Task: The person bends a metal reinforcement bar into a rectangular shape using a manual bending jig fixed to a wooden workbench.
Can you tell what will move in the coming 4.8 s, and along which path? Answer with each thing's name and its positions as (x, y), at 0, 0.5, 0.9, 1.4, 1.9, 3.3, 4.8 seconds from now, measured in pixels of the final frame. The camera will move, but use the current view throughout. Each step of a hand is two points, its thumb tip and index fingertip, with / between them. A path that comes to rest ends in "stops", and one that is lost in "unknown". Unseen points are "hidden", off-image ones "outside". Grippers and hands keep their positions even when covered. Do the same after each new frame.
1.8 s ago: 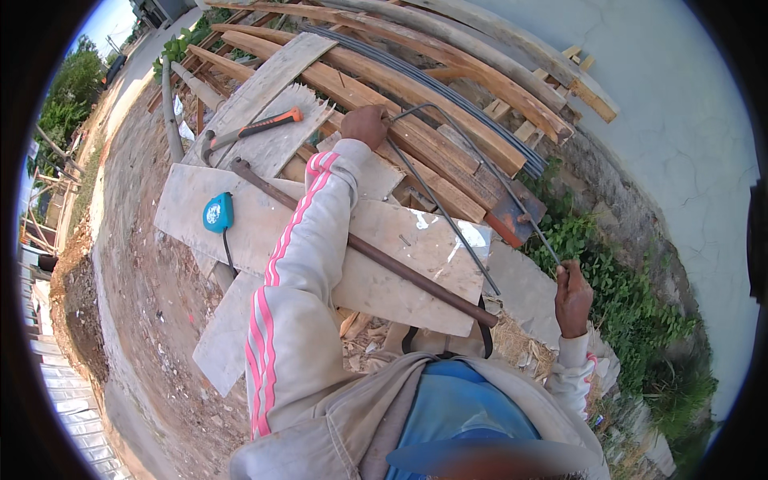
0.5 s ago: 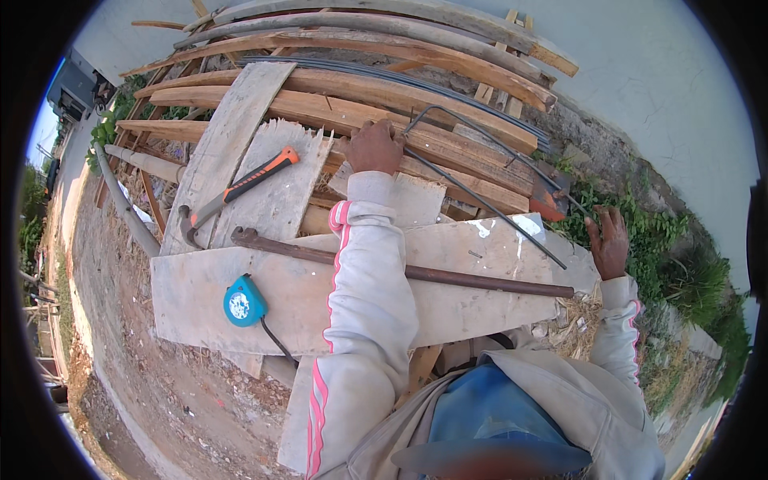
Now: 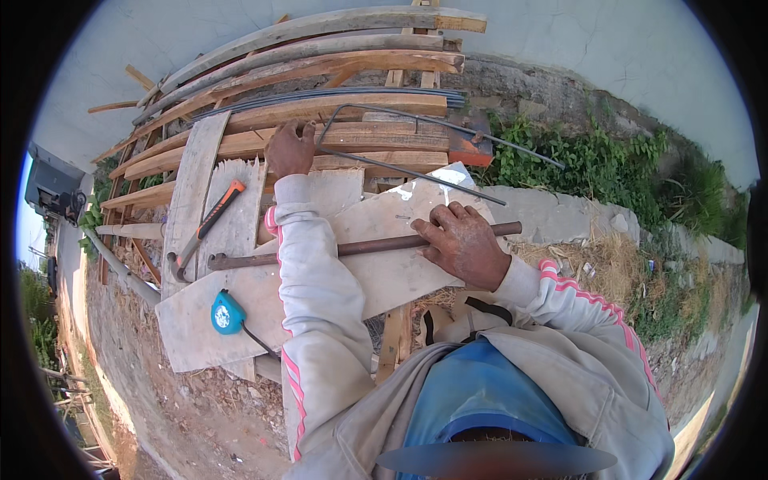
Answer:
bent steel rebar: (414, 116) (400, 114) (400, 114) (404, 121) (401, 122) (396, 123) (403, 125)
rusty rebar bending lever: (366, 246) (337, 235) (407, 108) (553, 107) (534, 107) (531, 153) (522, 122)
left hand: (311, 124)/(301, 126) (270, 127)/(260, 126) (260, 152)/(251, 158) (318, 137)/(304, 139) (309, 137)/(299, 141) stops
right hand: (424, 255)/(423, 227) (441, 242)/(445, 227) (546, 196)/(547, 195) (590, 180)/(593, 191) (590, 179)/(594, 188) (582, 149)/(591, 145) (549, 94)/(554, 91)

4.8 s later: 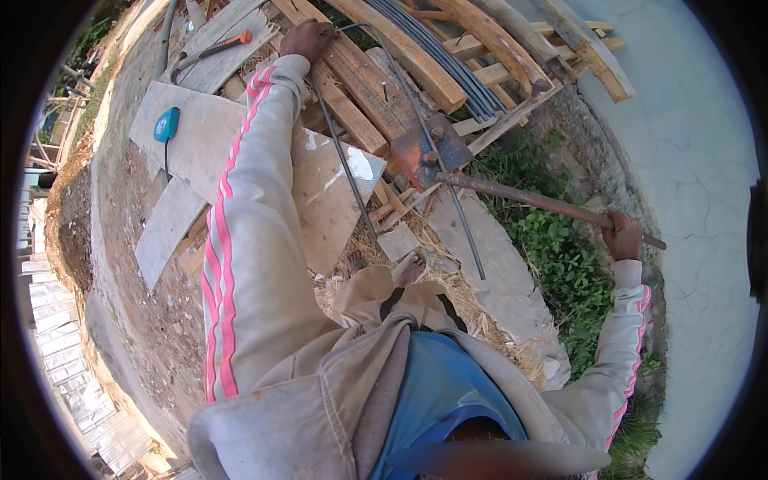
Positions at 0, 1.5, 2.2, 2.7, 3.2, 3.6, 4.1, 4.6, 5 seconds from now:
bent steel rebar: (403, 86) (411, 70) (427, 72) (441, 76) (433, 76) (434, 81) (429, 84) (413, 83) (413, 81)
rusty rebar bending lever: (554, 206) (536, 270) (504, 309) (454, 331) (469, 304) (468, 306) (460, 328) (464, 321) (461, 316)
left hand: (332, 32)/(330, 29) (350, 26)/(344, 24) (365, 26)/(353, 16) (365, 22)/(363, 15) (362, 28)/(361, 21) (360, 30)/(359, 22) (355, 24)/(351, 14) (367, 223)/(361, 196) (367, 217)/(378, 183)
right hand: (602, 216)/(609, 219) (557, 341)/(564, 347) (488, 383)/(493, 396) (414, 389)/(426, 408) (429, 395)/(438, 402) (432, 398)/(437, 406) (425, 412)/(433, 420) (428, 408)/(438, 418) (428, 407)/(434, 415)

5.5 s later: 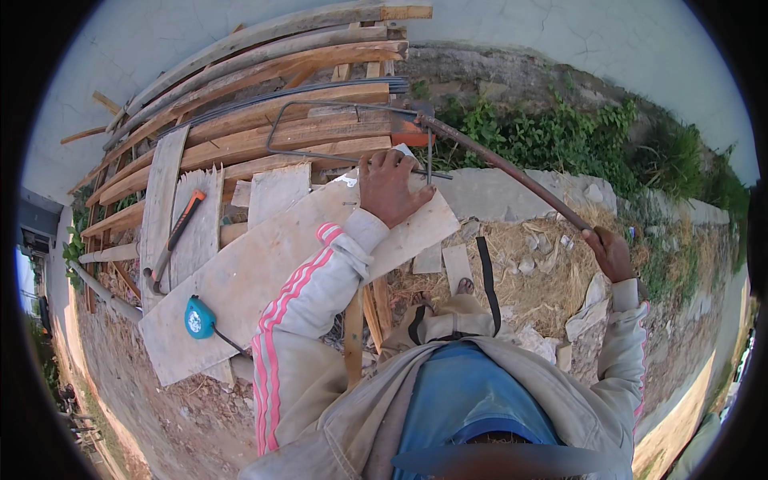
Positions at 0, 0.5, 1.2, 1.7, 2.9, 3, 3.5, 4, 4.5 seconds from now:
bent steel rebar: (354, 104) (356, 106) (349, 106) (353, 106) (365, 77) (370, 71) (352, 95) (335, 165) (327, 178)
rusty rebar bending lever: (526, 179) (544, 199) (543, 215) (517, 150) (432, 110) (441, 95) (433, 58) (418, 79) (417, 94)
left hand: (427, 191)/(410, 167) (419, 184)/(410, 162) (412, 184)/(400, 159) (328, 123)/(324, 108) (307, 87)/(309, 74) (300, 70)/(303, 57) (288, 101)/(281, 102) (276, 160)/(265, 161) (248, 157)/(237, 167)
right hand: (585, 232)/(594, 241) (579, 244)/(590, 251) (568, 261)/(584, 272) (552, 236)/(557, 245) (453, 159)/(457, 167) (460, 145)/(463, 153) (443, 113)/(441, 115) (436, 122)/(434, 124) (435, 131)/(435, 133)

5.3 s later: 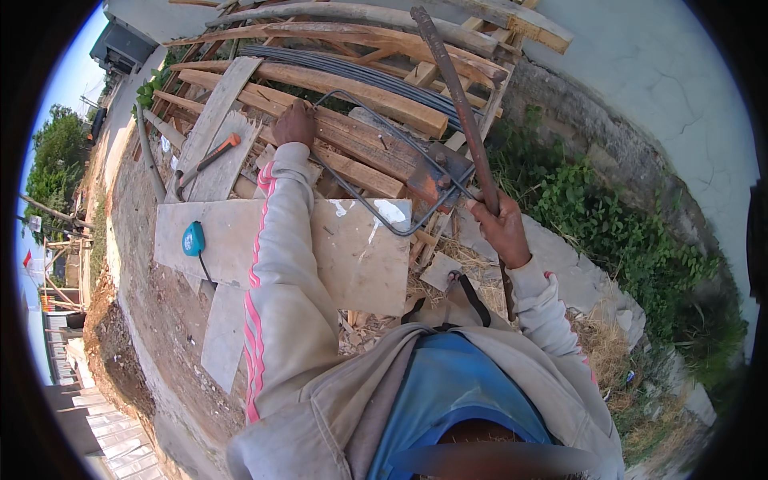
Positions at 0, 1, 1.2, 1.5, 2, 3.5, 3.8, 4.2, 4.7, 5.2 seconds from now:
bent steel rebar: (354, 192) (355, 192) (357, 193) (355, 191) (355, 193) (375, 162) (385, 161) (352, 177) stops
rusty rebar bending lever: (475, 144) (566, 208) (563, 196) (570, 181) (568, 184) (572, 266) (542, 312) (528, 296) (533, 312) (459, 382)
left hand: (312, 108)/(302, 110) (317, 105)/(312, 104) (316, 105)/(310, 103) (315, 106)/(308, 102) (316, 106)/(308, 103) (325, 106)/(318, 99) (335, 104)/(327, 95) (416, 220)/(415, 195) (533, 370)/(538, 354) (452, 390)/(461, 382)
right hand: (471, 205)/(474, 202) (602, 223)/(611, 218) (599, 202)/(607, 195) (591, 178)/(603, 173) (591, 179)/(602, 175) (603, 340)/(611, 341) (542, 382)/(553, 387) (545, 390)/(546, 394) (553, 419)/(548, 431) (438, 464)/(437, 460)

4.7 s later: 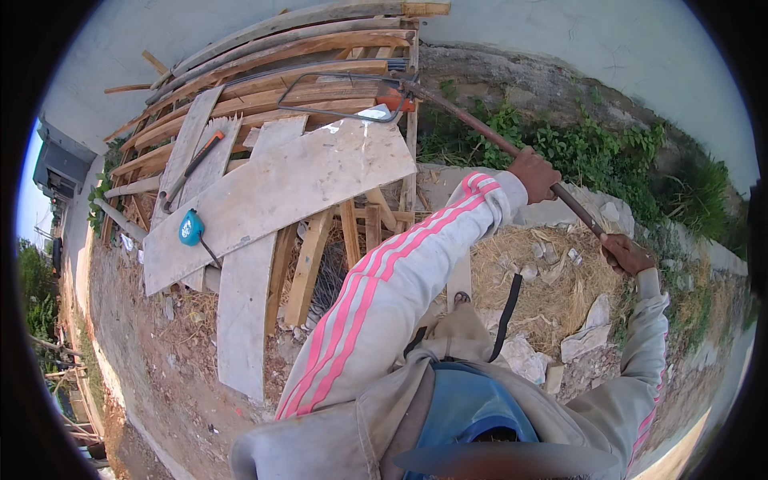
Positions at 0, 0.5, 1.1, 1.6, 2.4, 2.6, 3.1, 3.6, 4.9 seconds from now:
rusty rebar bending lever: (516, 154) (497, 216) (419, 254) (404, 241) (522, 253) (556, 194) (517, 173) (453, 87) (453, 166)
left hand: (550, 200)/(544, 187) (498, 241)/(500, 226) (422, 251)/(427, 241) (403, 250)/(411, 244) (349, 215)/(338, 189) (283, 194)/(280, 181) (279, 117)/(268, 119) (286, 103)/(278, 107) (458, 312)/(443, 298)
right hand: (599, 231)/(606, 255) (539, 324)/(534, 332) (421, 361)/(412, 359) (389, 346)/(392, 363) (535, 353)/(542, 354) (555, 330)/(561, 331) (507, 214)/(514, 225) (430, 78)/(443, 88) (452, 101)/(439, 111)

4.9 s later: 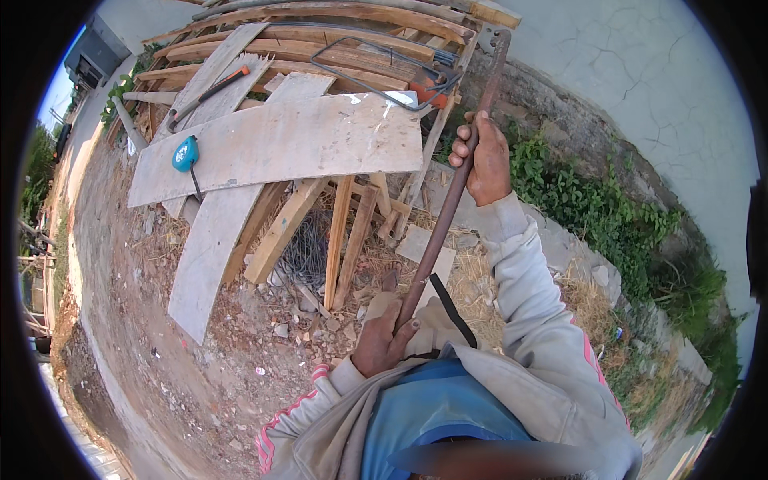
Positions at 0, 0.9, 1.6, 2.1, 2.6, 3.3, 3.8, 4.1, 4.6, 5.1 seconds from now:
bent steel rebar: (362, 84) (362, 84) (362, 84) (362, 84) (362, 84) (362, 84) (362, 84) (362, 100) (356, 76) (391, 74)
rusty rebar bending lever: (461, 178) (433, 247) (394, 244) (367, 215) (337, 201) (468, 96) (497, 106) (483, 98) (489, 92) (498, 82)
left hand: (414, 324)/(405, 304) (429, 368)/(440, 349) (369, 384)/(356, 369) (316, 366)/(308, 342) (269, 342)/(262, 318) (383, 300)/(368, 271) (317, 69)/(302, 71) (317, 67)/(304, 67) (298, 32)/(292, 30) (267, 61)/(269, 48)
right hand: (484, 112)/(468, 117) (431, 155)/(430, 168) (397, 192)/(391, 205) (326, 242)/(328, 263) (292, 225)/(295, 240) (433, 166)/(438, 170) (473, 91)/(481, 102) (460, 74)/(468, 91) (467, 71)/(472, 77) (479, 78)/(482, 83)

